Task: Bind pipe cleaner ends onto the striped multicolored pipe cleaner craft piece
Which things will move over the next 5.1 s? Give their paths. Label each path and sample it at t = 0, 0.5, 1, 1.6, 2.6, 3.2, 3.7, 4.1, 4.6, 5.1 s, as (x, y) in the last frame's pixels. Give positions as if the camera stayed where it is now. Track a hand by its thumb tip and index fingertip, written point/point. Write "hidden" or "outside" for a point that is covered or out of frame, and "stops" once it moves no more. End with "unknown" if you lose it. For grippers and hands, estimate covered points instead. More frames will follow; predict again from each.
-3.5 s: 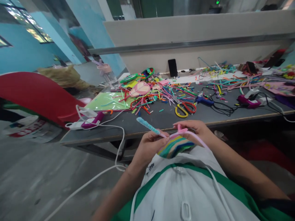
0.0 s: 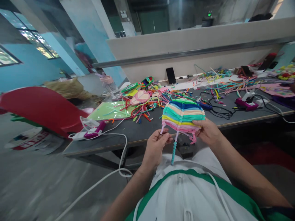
striped multicolored pipe cleaner craft piece: (183, 116) (185, 113) (183, 115) (180, 120) (178, 122) (178, 124) (164, 122) (155, 117) (162, 119) (169, 121)
left hand: (168, 134)/(167, 131) (170, 138)/(168, 136) (173, 139)/(172, 136) (172, 141)/(169, 141) (171, 147)/(169, 146) (174, 153)/(173, 149) unknown
right hand: (192, 122)/(189, 111) (193, 120)/(193, 109) (191, 121)/(191, 111) (188, 125)/(186, 115) (187, 126)/(183, 117) (188, 126)/(185, 118) (178, 124)/(173, 117) (168, 117)/(164, 116) (186, 116)/(179, 120) (181, 126)/(181, 127)

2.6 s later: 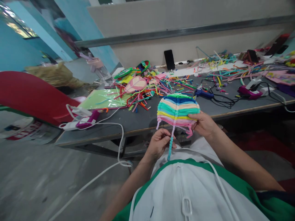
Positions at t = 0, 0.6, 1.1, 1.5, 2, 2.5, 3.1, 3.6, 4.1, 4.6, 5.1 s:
striped multicolored pipe cleaner craft piece: (178, 110) (178, 113) (163, 110) (152, 105) (160, 108) (167, 109) (175, 80) (149, 65) (173, 110) (189, 129) (189, 132)
right hand: (188, 115)/(184, 105) (188, 115)/(186, 106) (178, 112)/(172, 104) (167, 105)/(162, 104) (186, 104)/(179, 109) (181, 115)/(181, 116) (186, 95)/(188, 98) (185, 93)/(170, 93) unknown

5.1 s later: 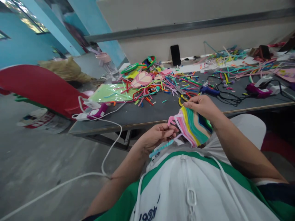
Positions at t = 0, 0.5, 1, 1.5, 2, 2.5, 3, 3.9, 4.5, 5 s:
striped multicolored pipe cleaner craft piece: (193, 126) (193, 127) (191, 121) (182, 105) (184, 106) (183, 108) (181, 110) (179, 113) stops
left hand: (175, 132)/(176, 130) (172, 132)/(173, 130) (171, 127)/(175, 128) (169, 124)/(167, 124) (172, 130)/(174, 129) (177, 135)/(178, 132) (179, 135)/(176, 135) (180, 135)/(180, 132) (181, 137)/(182, 134) (180, 137)/(182, 132)
right hand: (183, 104)/(190, 109) (184, 106)/(189, 111) (188, 102)/(190, 105) (204, 99)/(203, 87) (197, 102)/(194, 97) (196, 104)/(193, 98) (193, 105)/(190, 100) (190, 108)/(187, 103) stops

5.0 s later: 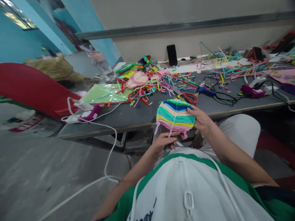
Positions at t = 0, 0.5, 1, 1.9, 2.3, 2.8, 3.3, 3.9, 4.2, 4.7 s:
striped multicolored pipe cleaner craft piece: (176, 116) (177, 114) (179, 112) (178, 114) (178, 112) (176, 114) (176, 115) (176, 116) (180, 110) (179, 111)
left hand: (177, 139)/(179, 134) (172, 137)/(176, 131) (167, 130)/(171, 134) (170, 137)/(170, 138) (170, 136)/(170, 135) (174, 139)/(176, 135) (175, 141)/(178, 137) (175, 141)/(178, 137) (169, 137)/(170, 132) (169, 133)/(171, 136)
right hand: (186, 110)/(182, 106) (188, 108)/(184, 104) (190, 106)/(187, 100) (189, 107)/(184, 104) (188, 106)/(184, 102) (186, 108)/(182, 104) (185, 109)/(181, 105) (185, 109)/(181, 104) (190, 105)/(187, 100) (189, 106)/(186, 101)

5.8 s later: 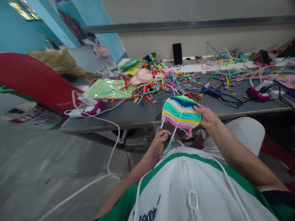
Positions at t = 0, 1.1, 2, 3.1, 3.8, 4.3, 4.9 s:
striped multicolored pipe cleaner craft piece: (181, 113) (181, 113) (177, 114) (179, 132) (183, 139) stops
left hand: (168, 134)/(169, 135) (170, 133)/(171, 132) (165, 112)/(165, 110) (166, 121)/(162, 111) (172, 127)/(173, 120) stops

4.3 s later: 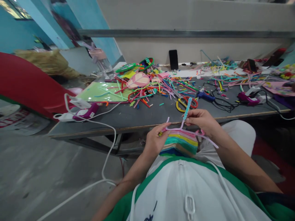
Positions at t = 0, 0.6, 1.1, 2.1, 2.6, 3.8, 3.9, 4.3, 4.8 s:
left hand: (169, 131)/(170, 124) (169, 132)/(170, 125) (170, 120)/(174, 117) (172, 121)/(171, 124) (172, 120)/(173, 120) (166, 121)/(170, 120) (169, 125)/(171, 124) (168, 126)/(169, 126) (166, 124)/(167, 125)
right hand: (185, 121)/(185, 118) (181, 115)/(185, 117) (177, 117)/(181, 120) (175, 117)/(178, 118) (174, 117)/(179, 118) (178, 116)/(181, 117) (179, 115)/(181, 117) (182, 118)/(180, 121) (180, 121)/(179, 124)

